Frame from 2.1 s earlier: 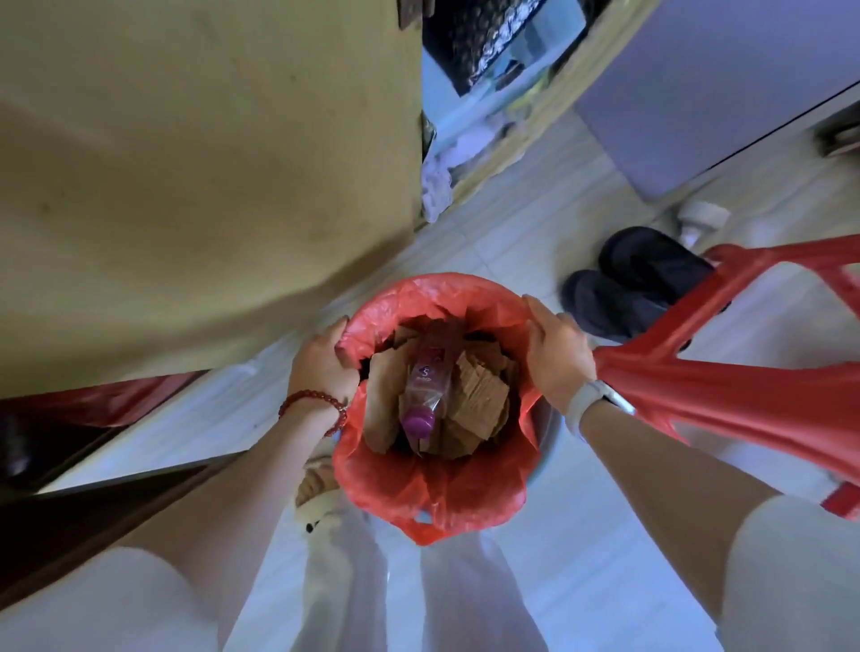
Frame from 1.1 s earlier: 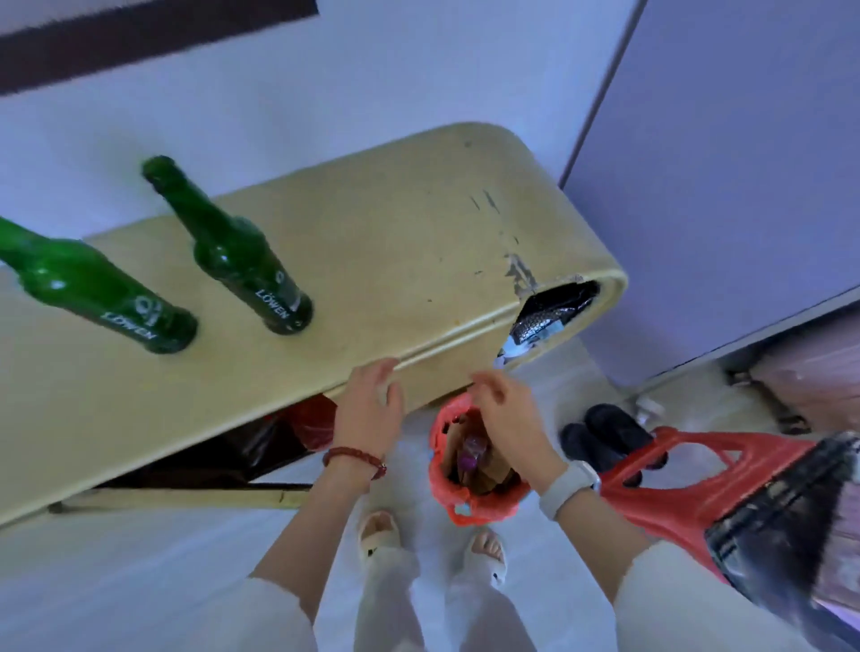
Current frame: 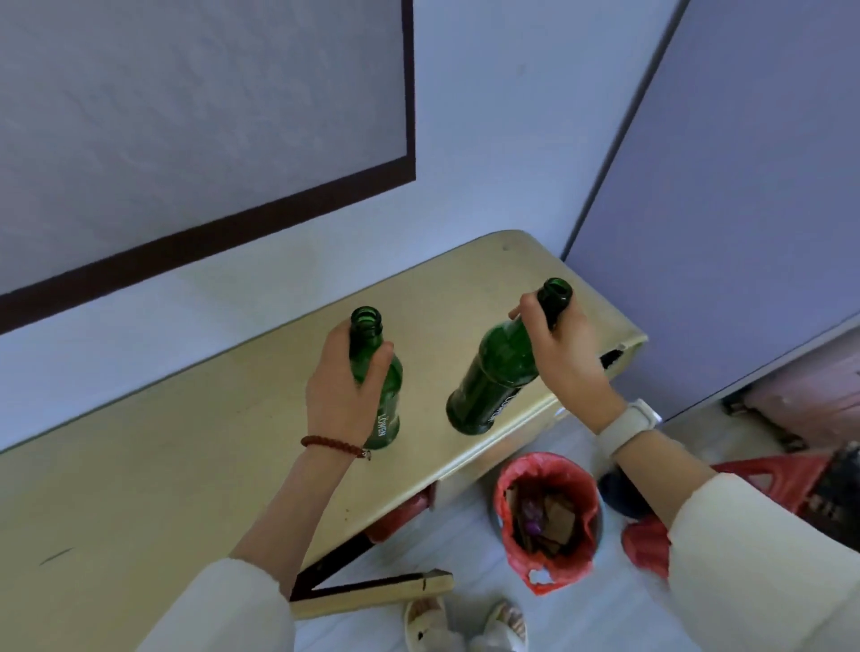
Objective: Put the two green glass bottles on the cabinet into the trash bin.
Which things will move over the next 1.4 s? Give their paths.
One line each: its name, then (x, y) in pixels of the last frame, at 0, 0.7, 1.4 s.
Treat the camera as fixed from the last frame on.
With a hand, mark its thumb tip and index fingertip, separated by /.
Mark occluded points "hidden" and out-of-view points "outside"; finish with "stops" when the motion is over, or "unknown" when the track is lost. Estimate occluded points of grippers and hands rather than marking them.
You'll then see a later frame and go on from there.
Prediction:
green glass bottle: (376, 383) (560, 497) (514, 497)
green glass bottle: (503, 366) (617, 540) (558, 528)
left hand: (396, 337)/(371, 323) (618, 477)/(597, 471) (537, 498)/(534, 484)
right hand: (525, 291)/(523, 306) (668, 495)/(672, 505) (583, 517)/(592, 516)

